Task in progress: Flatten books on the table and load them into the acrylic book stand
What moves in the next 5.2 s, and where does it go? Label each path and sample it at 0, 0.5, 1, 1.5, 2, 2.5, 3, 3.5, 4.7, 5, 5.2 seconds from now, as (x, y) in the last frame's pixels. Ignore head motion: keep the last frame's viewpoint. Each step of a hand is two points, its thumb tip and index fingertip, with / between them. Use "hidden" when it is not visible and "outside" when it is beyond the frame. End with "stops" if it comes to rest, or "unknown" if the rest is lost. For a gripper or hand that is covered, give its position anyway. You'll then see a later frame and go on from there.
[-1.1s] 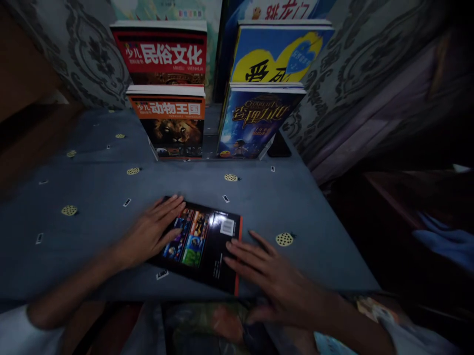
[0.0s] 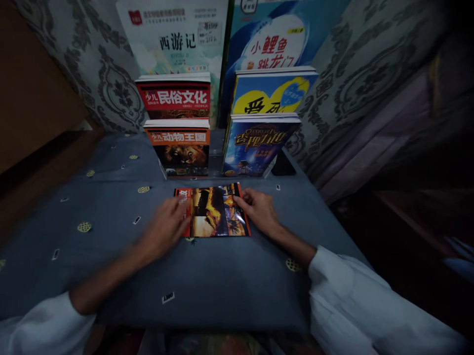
red and black book with Great Wall cover (名胜典故): (212, 210) (209, 211) (210, 210) (210, 210) (210, 210) (210, 210) (213, 221) (208, 231) stops
left hand: (189, 220)/(194, 203) (196, 215)/(198, 192) (196, 216)/(199, 192) (213, 214)/(216, 193) (240, 242)/(256, 232) (216, 215)/(218, 194) (188, 225)/(187, 200) (189, 206)/(190, 196) (236, 288)/(253, 264) (217, 254)/(226, 236) (193, 229)/(187, 206)
right hand: (234, 196)/(240, 203) (235, 197)/(240, 198) (211, 210)/(206, 192) (238, 191)/(228, 178) (237, 191)/(227, 180) (234, 195)/(226, 183) (239, 216)/(233, 201) (240, 255)/(226, 244) (214, 203)/(206, 190) (217, 219)/(211, 202) (223, 231)/(217, 210)

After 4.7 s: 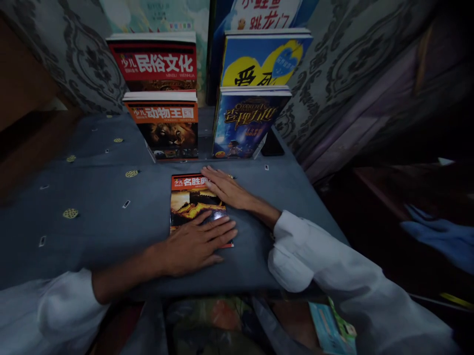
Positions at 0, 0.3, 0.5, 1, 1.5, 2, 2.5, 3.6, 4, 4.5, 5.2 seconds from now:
red and black book with Great Wall cover (名胜典故): (199, 208) (199, 208) (199, 208) (199, 207) (193, 168) (194, 180) (180, 205) (181, 194) (180, 195) (187, 206) (190, 207)
left hand: (225, 258)/(241, 236) (208, 230)/(217, 214) (184, 209)/(178, 188) (187, 195)/(188, 183) (172, 166)/(168, 149) (173, 172)/(167, 147) (177, 188)/(181, 178) (201, 206)/(202, 200) (205, 207)/(203, 200) (178, 187)/(173, 187) (177, 179)/(182, 171)
right hand: (204, 183)/(197, 171) (207, 199)/(202, 183) (214, 210)/(208, 191) (215, 211)/(215, 186) (218, 179)/(213, 176) (217, 187)/(215, 196) (223, 177)/(219, 178) (231, 170)/(224, 176) (224, 176)/(218, 185) (219, 182)/(213, 186) (212, 191)/(206, 186)

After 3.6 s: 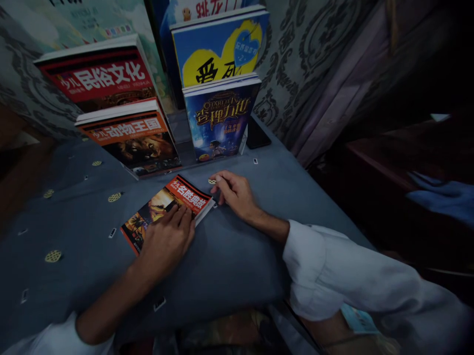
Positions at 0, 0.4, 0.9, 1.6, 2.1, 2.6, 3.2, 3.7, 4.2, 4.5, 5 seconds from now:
red and black book with Great Wall cover (名胜典故): (166, 214) (165, 214) (176, 224) (180, 224) (179, 222) (179, 222) (179, 222) (179, 222) (177, 224) (177, 224) (166, 216)
left hand: (191, 222)/(192, 213) (195, 222)/(193, 213) (163, 205)/(160, 205) (161, 195)/(167, 185) (162, 195)/(167, 187) (160, 194)/(167, 186) (204, 259)/(210, 223) (202, 268)/(219, 254) (166, 216)/(160, 197) (156, 215)/(158, 199) (141, 208)/(146, 192)
right hand: (214, 176)/(209, 183) (208, 185)/(205, 195) (204, 191)/(200, 197) (200, 202)/(194, 197) (159, 274)/(145, 265) (188, 206)/(181, 192) (195, 198)/(182, 188) (194, 208)/(185, 194) (196, 256)/(191, 219) (199, 257)/(191, 220) (186, 211)/(183, 195)

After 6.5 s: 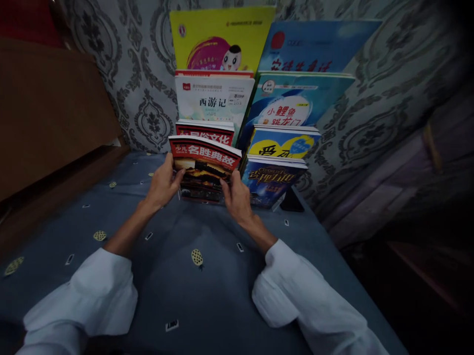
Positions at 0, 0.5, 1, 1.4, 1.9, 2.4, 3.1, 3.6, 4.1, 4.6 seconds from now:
red and black book with Great Wall cover (名胜典故): (203, 170) (203, 170) (205, 173) (205, 175) (205, 174) (203, 174) (203, 179) stops
left hand: (185, 169)/(181, 160) (186, 170)/(182, 160) (183, 172)/(184, 163) (184, 174)/(183, 167) (184, 174)/(182, 171) (184, 175)/(182, 170) (187, 173)/(179, 147) (182, 170)/(191, 151) (184, 171)/(193, 152) (188, 168)/(177, 148)
right hand: (222, 180)/(221, 170) (225, 180)/(220, 169) (225, 180)/(221, 179) (223, 183)/(221, 180) (224, 183)/(221, 179) (224, 183)/(221, 180) (222, 187)/(220, 185) (220, 188)/(219, 186) (224, 180)/(225, 170) (222, 179)/(223, 165)

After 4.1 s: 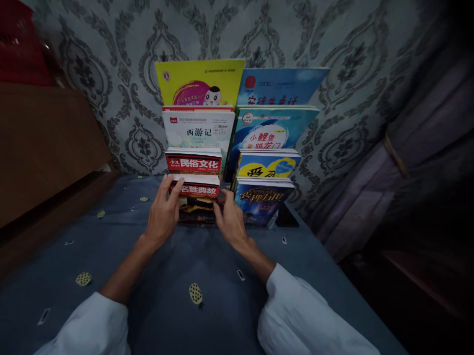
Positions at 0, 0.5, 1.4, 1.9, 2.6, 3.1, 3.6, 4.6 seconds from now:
left hand: (175, 197)/(183, 178) (179, 194)/(167, 174) (178, 194)/(173, 178) (173, 189)/(169, 173) (186, 192)/(182, 171) (191, 189)/(188, 174) (191, 188)/(188, 174) (171, 183)/(173, 176)
right hand: (216, 203)/(216, 193) (214, 203)/(214, 187) (214, 201)/(211, 191) (211, 197)/(217, 174) (202, 197)/(198, 173) (202, 190)/(198, 173) (202, 190)/(198, 173) (209, 185)/(199, 172)

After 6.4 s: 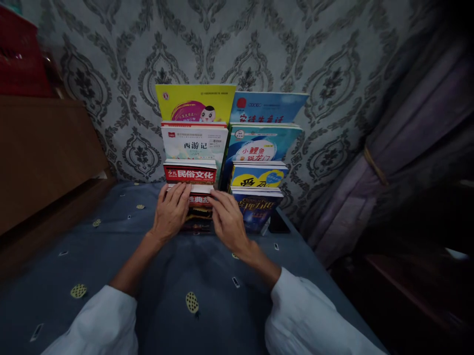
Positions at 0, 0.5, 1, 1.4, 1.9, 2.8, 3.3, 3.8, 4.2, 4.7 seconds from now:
left hand: (188, 200)/(194, 185) (182, 196)/(168, 180) (177, 196)/(171, 184) (177, 196)/(171, 183) (177, 196)/(172, 184) (178, 196)/(165, 178) (188, 176)/(186, 158) (187, 173)/(186, 158) (187, 174)/(185, 158) (240, 197)/(234, 175)
right hand: (215, 208)/(202, 196) (208, 213)/(208, 194) (205, 213)/(207, 195) (204, 214)/(207, 196) (205, 204)/(218, 185) (206, 207)/(217, 184) (202, 184)/(202, 160) (205, 181)/(203, 158) (216, 194)/(208, 171) (285, 187)/(288, 174)

